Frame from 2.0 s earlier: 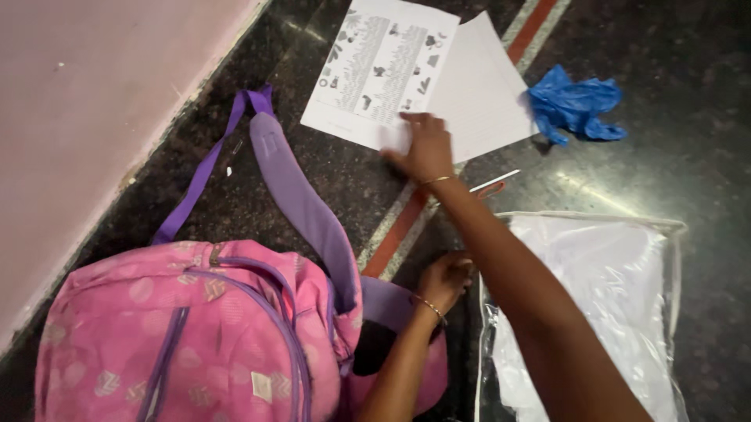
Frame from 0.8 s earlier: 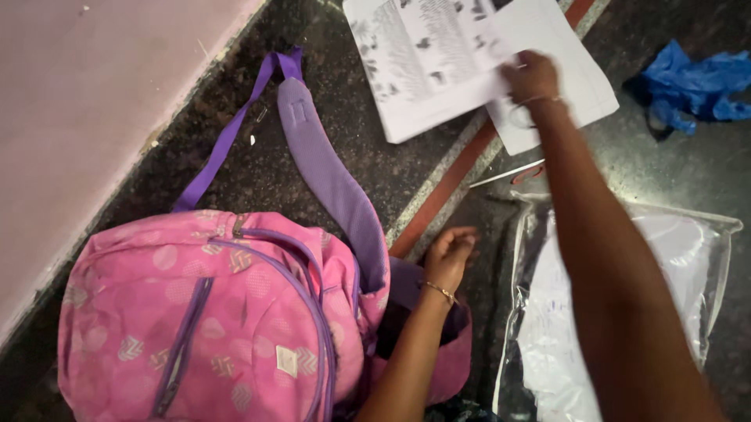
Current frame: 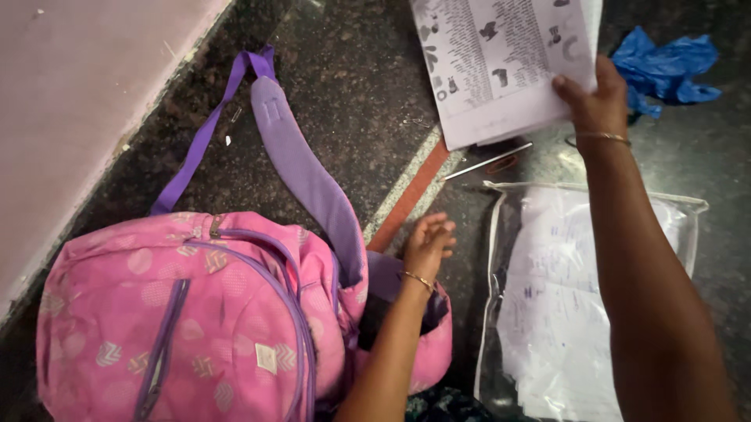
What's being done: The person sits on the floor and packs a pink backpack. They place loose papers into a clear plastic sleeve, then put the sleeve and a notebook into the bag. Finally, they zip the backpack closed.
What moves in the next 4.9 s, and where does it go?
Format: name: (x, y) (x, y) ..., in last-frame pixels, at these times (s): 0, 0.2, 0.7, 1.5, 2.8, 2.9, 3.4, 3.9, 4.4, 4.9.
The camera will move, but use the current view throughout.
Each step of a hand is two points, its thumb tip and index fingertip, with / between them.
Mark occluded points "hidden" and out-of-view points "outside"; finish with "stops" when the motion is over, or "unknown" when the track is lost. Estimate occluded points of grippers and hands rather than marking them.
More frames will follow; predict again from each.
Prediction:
loose printed paper sheets: (507, 61) (494, 115) (625, 255) (590, 236) (694, 318) (683, 320) (599, 328) (621, 313) (522, 238) (473, 167)
clear plastic sleeve: (583, 302) (583, 302) (583, 302) (583, 302) (473, 155) (475, 161) (519, 203) (524, 209) (498, 209) (492, 200)
left hand: (448, 223)/(444, 216) (423, 215)/(420, 199) (523, 297)/(523, 277) (530, 277)/(526, 257) (507, 261)/(495, 243) (504, 258)/(497, 251) (556, 271)/(555, 269) (575, 288)/(573, 282) (577, 292)/(570, 291) (563, 299)/(562, 295)
right hand: (555, 86)/(568, 62) (576, 168)/(583, 139) (643, 311)/(641, 297) (665, 327)/(659, 300) (697, 399)/(715, 370) (695, 398)/(710, 368) (662, 390)/(657, 371) (670, 380)/(654, 363) (574, 298)/(572, 273) (513, 229)/(506, 234)

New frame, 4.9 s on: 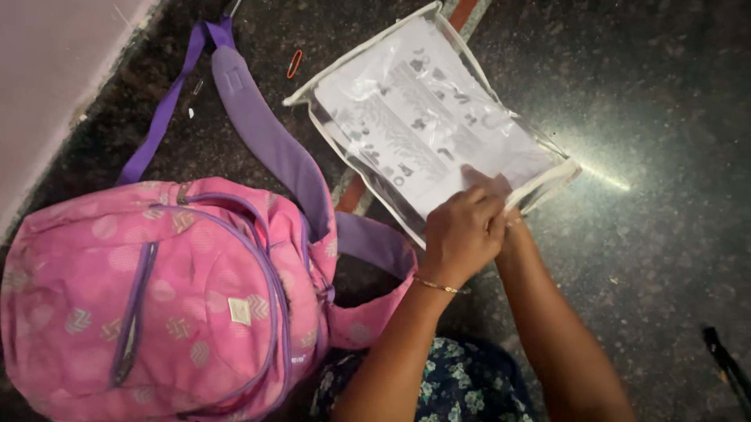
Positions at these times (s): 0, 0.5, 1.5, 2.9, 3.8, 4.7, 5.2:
loose printed paper sheets: (425, 123) (509, 150) (562, 177) stops
clear plastic sleeve: (428, 127) (503, 156) (535, 190) stops
pink backpack with purple straps: (170, 302) (170, 302) (170, 302) (170, 302) (170, 302) (138, 306) (135, 302)
crumpled white and red wrapper: (409, 37) (409, 37) (409, 37) (389, 176) (343, 110) outside outside
left hand: (501, 214)/(501, 211) (563, 273)/(579, 271) (475, 221)/(466, 210) (399, 180)/(399, 177) (339, 179)/(334, 173) (349, 205)/(324, 173) (382, 204)/(386, 199)
right hand: (465, 178)/(461, 184) (534, 203)/(525, 209) (441, 79)/(441, 69) (407, 180)/(415, 166) (381, 95)/(380, 97) (319, 48)/(320, 39) (280, 8)/(278, 4)

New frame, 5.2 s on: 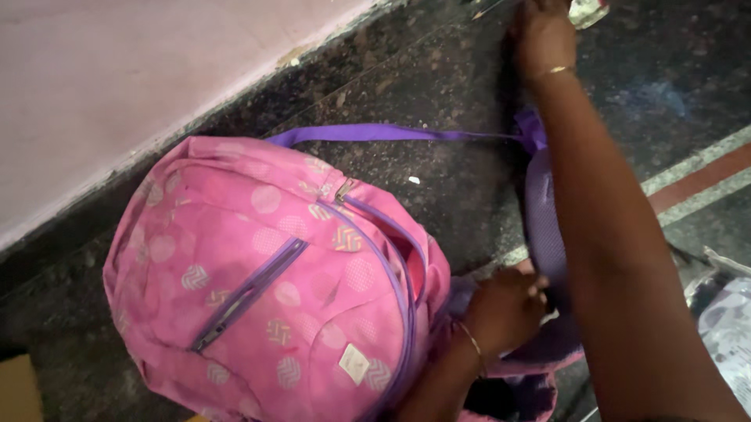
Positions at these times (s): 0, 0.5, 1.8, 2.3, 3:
pink backpack with purple straps: (272, 279) (255, 283) stops
thin white pen refill: (489, 8) (489, 8) (489, 8) (489, 8) (466, 63)
orange rubber band: hidden (456, 245) (418, 236) (408, 242) (415, 245)
left hand: (537, 293)/(539, 286) (419, 225)/(439, 203) (404, 223)/(413, 202) (396, 231)/(404, 208) (407, 235)/(411, 212)
right hand: (524, 19)/(524, 14) (469, 207)/(457, 194) (454, 110)/(462, 100) (500, 40)/(508, 20) (505, 74)/(496, 61)

